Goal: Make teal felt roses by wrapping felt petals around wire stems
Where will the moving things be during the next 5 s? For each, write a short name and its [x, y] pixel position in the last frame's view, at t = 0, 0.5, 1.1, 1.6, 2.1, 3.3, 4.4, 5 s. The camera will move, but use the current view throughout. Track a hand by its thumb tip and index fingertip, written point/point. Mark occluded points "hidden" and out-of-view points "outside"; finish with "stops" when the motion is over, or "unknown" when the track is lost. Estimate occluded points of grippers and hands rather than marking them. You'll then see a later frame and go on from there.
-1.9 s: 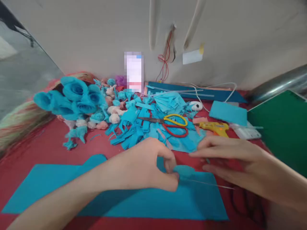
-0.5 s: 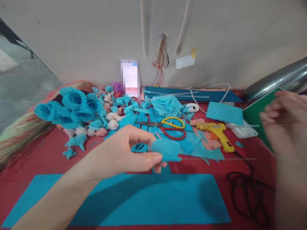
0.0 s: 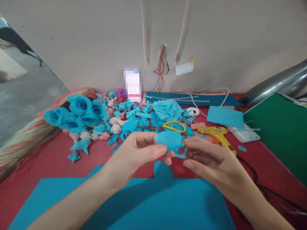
teal felt rosebud on wire stem: [169, 142] [179, 151] [171, 140] [176, 148] [178, 150] [182, 154] [166, 136] [167, 136]
left hand: [170, 149]/[168, 162] [179, 159]/[179, 171] [170, 147]/[164, 161] [176, 154]/[174, 165] [175, 158]/[169, 167] [177, 162]/[175, 174] [167, 140]/[169, 154] [165, 142]/[162, 153]
right hand: [180, 156]/[176, 147] [180, 168]/[181, 171] [216, 143]/[208, 152] [197, 159]/[194, 154] unknown

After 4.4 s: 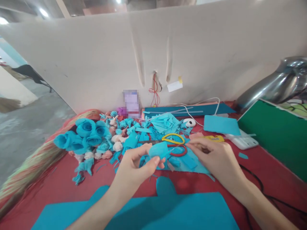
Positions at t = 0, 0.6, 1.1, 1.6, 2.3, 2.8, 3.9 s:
teal felt rosebud on wire stem: [159, 151] [159, 152] [168, 162] [175, 158] [174, 164] [172, 165] [172, 169]
left hand: [159, 155]/[161, 167] [157, 157]/[155, 167] [163, 164]/[160, 176] [165, 164]/[174, 164] [177, 175]/[181, 177] [177, 178]/[177, 177] [177, 182]/[178, 184]
right hand: [187, 143]/[191, 148] [212, 146]/[205, 132] [189, 166]/[178, 167] [184, 165]/[183, 170] [177, 175]/[174, 177] [176, 177]/[175, 183] [172, 183]/[174, 204]

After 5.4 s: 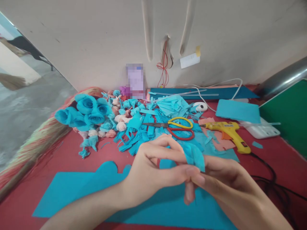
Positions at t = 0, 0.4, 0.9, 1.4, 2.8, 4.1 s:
teal felt rosebud on wire stem: [194, 157] [191, 156] [189, 156] [191, 154] [191, 152] [188, 171]
left hand: [202, 171]/[208, 187] [199, 171]/[193, 181] [201, 173]/[190, 173] [198, 170]/[194, 174] [200, 171]/[198, 176] [199, 177]/[198, 173]
right hand: [190, 175]/[192, 201] [184, 174]/[185, 188] [189, 173]/[187, 195] [187, 177]/[185, 191] [194, 169]/[201, 209] [204, 173]/[196, 178]

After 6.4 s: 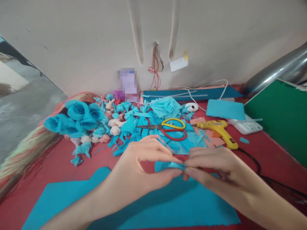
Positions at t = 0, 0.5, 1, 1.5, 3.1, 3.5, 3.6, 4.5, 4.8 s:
teal felt rosebud on wire stem: [170, 166] [170, 164] [171, 163] [170, 167] [131, 159] [131, 155] [132, 151] [145, 152] [145, 148]
yellow hot glue gun: [219, 128] [219, 128] [219, 128] [219, 128] [224, 136] [228, 141] [231, 152] stops
left hand: [178, 171]/[185, 167] [178, 170]/[185, 166] [180, 169]/[185, 163] [182, 176]/[182, 174] [153, 169]/[154, 164] [149, 162]/[152, 160] [150, 158]/[153, 157] [161, 159]/[158, 159] [155, 156]/[154, 157]

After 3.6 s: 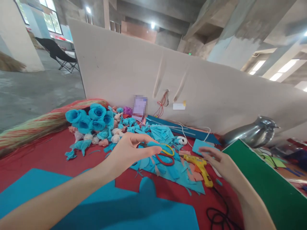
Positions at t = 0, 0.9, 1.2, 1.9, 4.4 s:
teal felt rosebud on wire stem: [152, 145] [156, 150] [156, 148] [155, 145] [151, 144]
right hand: [199, 153]/[196, 149] [201, 165]/[192, 169] [215, 159]/[207, 160] [188, 153]/[182, 155] unknown

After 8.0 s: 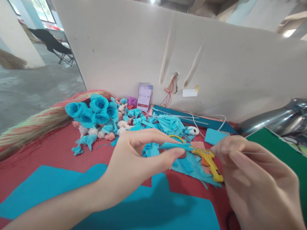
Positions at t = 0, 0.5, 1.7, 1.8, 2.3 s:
teal felt rosebud on wire stem: [176, 147] [167, 135] [180, 152] [180, 152] [177, 147]
left hand: [185, 152]/[183, 153] [173, 137]/[172, 138] [184, 156]/[189, 156] [185, 157]/[190, 157] [184, 152]/[186, 151]

